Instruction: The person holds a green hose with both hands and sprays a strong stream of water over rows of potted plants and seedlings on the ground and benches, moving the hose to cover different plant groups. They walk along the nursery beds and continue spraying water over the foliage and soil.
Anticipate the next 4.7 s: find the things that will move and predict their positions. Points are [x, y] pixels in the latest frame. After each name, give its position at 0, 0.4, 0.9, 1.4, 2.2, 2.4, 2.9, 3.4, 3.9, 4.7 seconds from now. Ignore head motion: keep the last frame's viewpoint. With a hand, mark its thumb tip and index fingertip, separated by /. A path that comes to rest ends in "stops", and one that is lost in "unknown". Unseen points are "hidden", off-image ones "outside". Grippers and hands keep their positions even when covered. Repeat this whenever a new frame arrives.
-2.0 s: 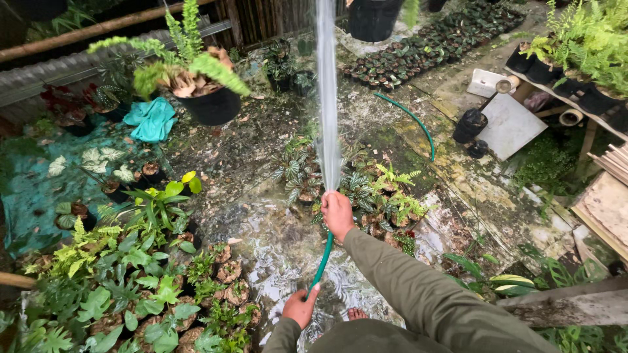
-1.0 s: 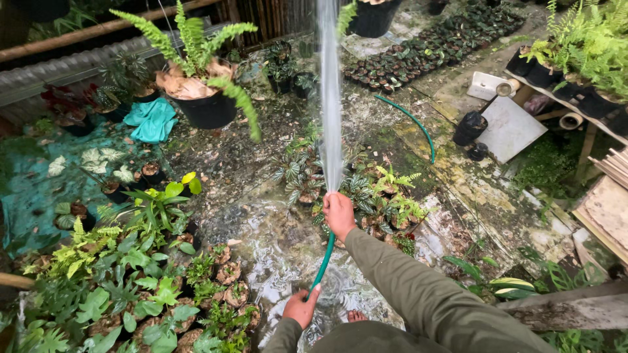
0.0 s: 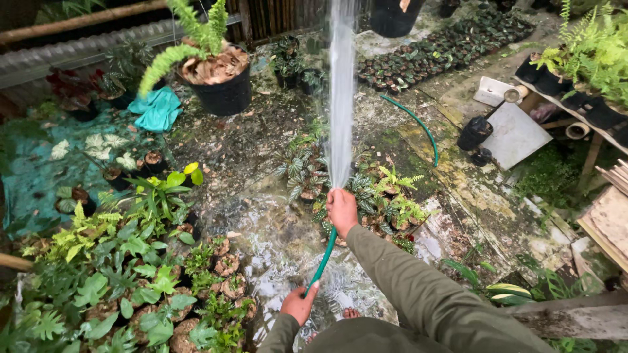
green garden hose: [325, 259] [327, 257] [331, 257] [335, 257] [337, 258] [343, 260] [377, 262] [393, 265] [398, 263] [398, 262]
left hand: [320, 281]/[307, 290] [321, 282]/[310, 298] [324, 281]/[313, 296] [327, 281]/[316, 291] [331, 280]/[317, 288] [335, 284]/[323, 294] [368, 284]/[352, 290] [383, 286]/[365, 295] [388, 284]/[368, 295] [387, 282]/[369, 293]
right hand: [333, 192]/[331, 201] [337, 191]/[333, 200] [341, 191]/[338, 200] [344, 190]/[342, 200] [346, 192]/[343, 201] [354, 193]/[350, 202] [394, 197]/[389, 209] [407, 204]/[404, 216] stops

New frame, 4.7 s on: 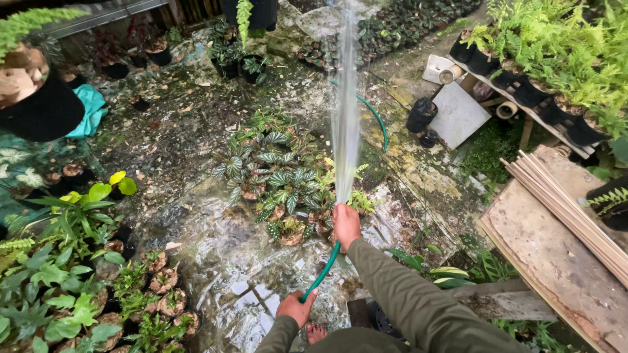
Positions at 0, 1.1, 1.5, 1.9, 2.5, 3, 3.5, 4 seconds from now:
right hand: [337, 202]/[335, 214] [338, 201]/[335, 213] [338, 201]/[336, 213] [337, 199]/[335, 213] [337, 199]/[334, 212] [350, 199]/[345, 212] [354, 205]/[350, 217] [353, 204]/[349, 216]

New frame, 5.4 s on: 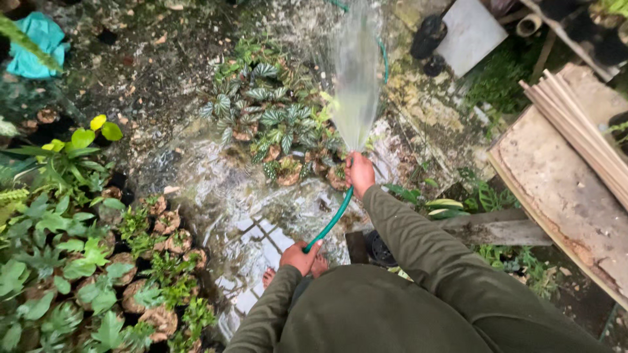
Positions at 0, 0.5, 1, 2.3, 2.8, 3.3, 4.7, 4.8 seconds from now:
green garden hose: [335, 220] [332, 230] [317, 256] [285, 332] [286, 343] outside outside outside
left hand: [323, 240]/[310, 249] [316, 257]/[302, 260] [298, 293]/[289, 300] outside outside [246, 343]/[250, 341] outside outside
right hand: [352, 149]/[346, 162] [353, 157]/[347, 171] [320, 178]/[320, 194] [300, 251]/[298, 267] [314, 275]/[309, 292] [378, 337]/[368, 350] outside outside

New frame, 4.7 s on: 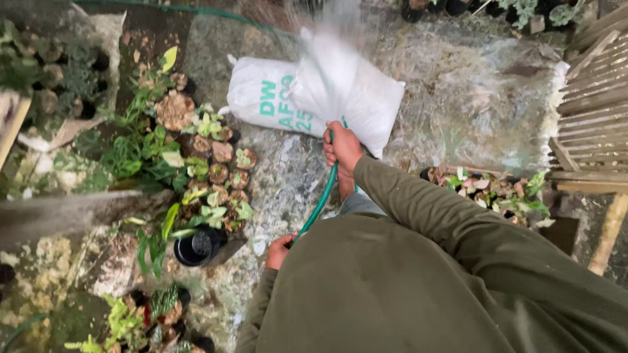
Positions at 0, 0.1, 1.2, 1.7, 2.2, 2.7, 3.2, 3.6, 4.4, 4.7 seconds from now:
green garden hose: [326, 194] [329, 178] [343, 147] [344, 156] [347, 134] [366, 123] [404, 97] [464, 69] [523, 25] [526, 9]
left hand: [306, 235]/[307, 238] [311, 225]/[310, 225] [310, 189]/[297, 196] [291, 188]/[280, 189] [293, 158]/[283, 162] [304, 139]/[297, 140] [334, 113]/[321, 119] [401, 82]/[375, 94] [453, 45]/[453, 40] [461, 33]/[468, 24]
right hand: [329, 123]/[329, 140] [330, 105]/[331, 122] [359, 55]/[363, 73] [386, 89]/[383, 102] [415, 70]/[407, 81] [450, 65]/[440, 75] [490, 43]/[479, 53] [532, 16]/[524, 27] outside outside

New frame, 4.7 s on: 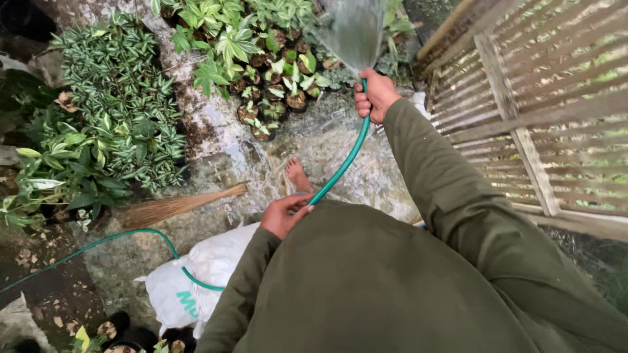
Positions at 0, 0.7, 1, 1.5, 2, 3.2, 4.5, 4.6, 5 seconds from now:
green garden hose: [348, 160] [354, 100] [358, 72] [359, 60] [359, 57] [351, 61] [351, 43] [349, 38] outside
left hand: [310, 210]/[311, 195] [343, 130]/[345, 120] [353, 102]/[351, 88] outside outside [364, 17]/outside outside outside [343, 49]/[332, 41]
right hand: [356, 72]/[360, 87] [346, 41]/[349, 56] [347, 7]/[352, 24] outside outside outside outside outside outside

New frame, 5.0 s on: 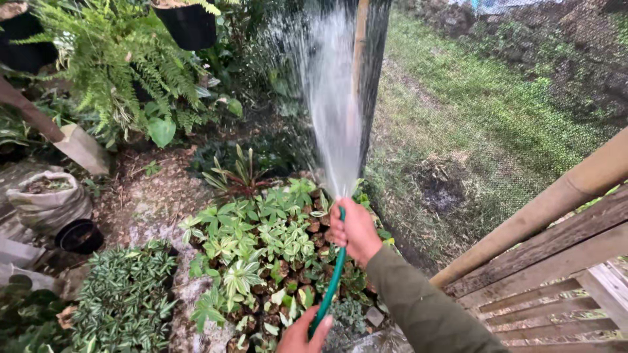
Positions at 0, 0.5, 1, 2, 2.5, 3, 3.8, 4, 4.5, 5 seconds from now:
green garden hose: [337, 272] [339, 260] [329, 249] [316, 237] [301, 235] [298, 234] [298, 225] [298, 224] [299, 226] [288, 230]
left hand: [330, 316]/[322, 301] [329, 304]/[327, 304] [306, 301]/[303, 311] [294, 286]/[296, 297] [288, 284]/[288, 299] [284, 285]/[285, 301] [286, 282]/[287, 290] [286, 281]/[287, 290] [287, 280]/[286, 291] [282, 285]/[283, 299]
right hand: [340, 200]/[340, 215] [350, 178]/[349, 194] [343, 168]/[342, 182] [337, 150]/[334, 165] [308, 140]/[308, 157] [300, 142]/[300, 158] [294, 143]/[296, 159] [296, 143]/[297, 158] [297, 143]/[297, 158] [274, 144]/[277, 160]

